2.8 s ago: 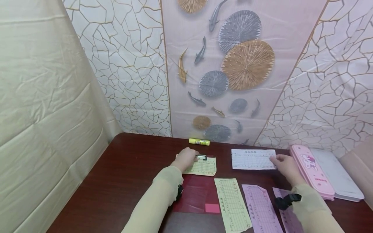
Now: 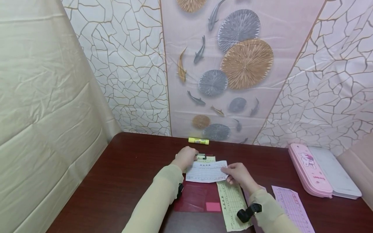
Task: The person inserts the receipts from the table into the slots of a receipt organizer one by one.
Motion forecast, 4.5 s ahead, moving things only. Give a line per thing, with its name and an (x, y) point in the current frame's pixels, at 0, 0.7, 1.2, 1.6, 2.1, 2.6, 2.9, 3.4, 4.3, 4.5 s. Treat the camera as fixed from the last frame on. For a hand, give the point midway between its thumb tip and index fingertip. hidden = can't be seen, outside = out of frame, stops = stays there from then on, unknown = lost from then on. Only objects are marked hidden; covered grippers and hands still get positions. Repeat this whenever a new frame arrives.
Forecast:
white receipt: (207, 172) (201, 170) (198, 169) (198, 170) (198, 168) (198, 168) (197, 169) (197, 168) stops
right hand: (225, 170) (218, 168) (214, 168) (213, 169) (213, 167) (212, 167) stops

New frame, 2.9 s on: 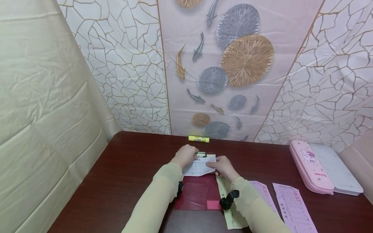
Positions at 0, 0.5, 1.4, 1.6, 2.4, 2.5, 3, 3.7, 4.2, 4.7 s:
yellow receipt: (226, 195) (226, 195) (226, 195) (226, 195) (226, 195) (226, 195) (226, 195) (226, 195) (238, 205) (240, 200)
right hand: (212, 165) (212, 165) (212, 162) (211, 162) (213, 164) (214, 165) (218, 163) (225, 171) (229, 176) (229, 175)

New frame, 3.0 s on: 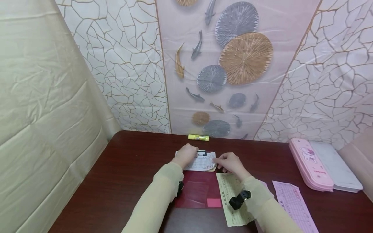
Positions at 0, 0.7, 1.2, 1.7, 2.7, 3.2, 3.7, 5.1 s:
yellow receipt: (232, 197) (232, 197) (236, 202) (237, 197) (237, 196) (231, 194) (231, 184) (207, 172)
right hand: (218, 161) (225, 170) (229, 174) (229, 173) (234, 171) (240, 172) (244, 168) (227, 170)

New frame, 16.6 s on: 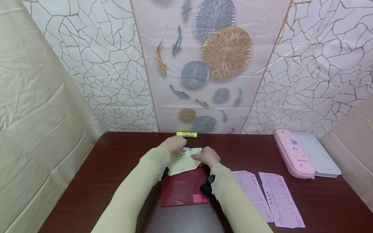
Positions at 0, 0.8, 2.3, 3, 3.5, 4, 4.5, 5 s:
right hand: (200, 157) (200, 154) (194, 156) (199, 153) (212, 153) (232, 165) (241, 174) (243, 174)

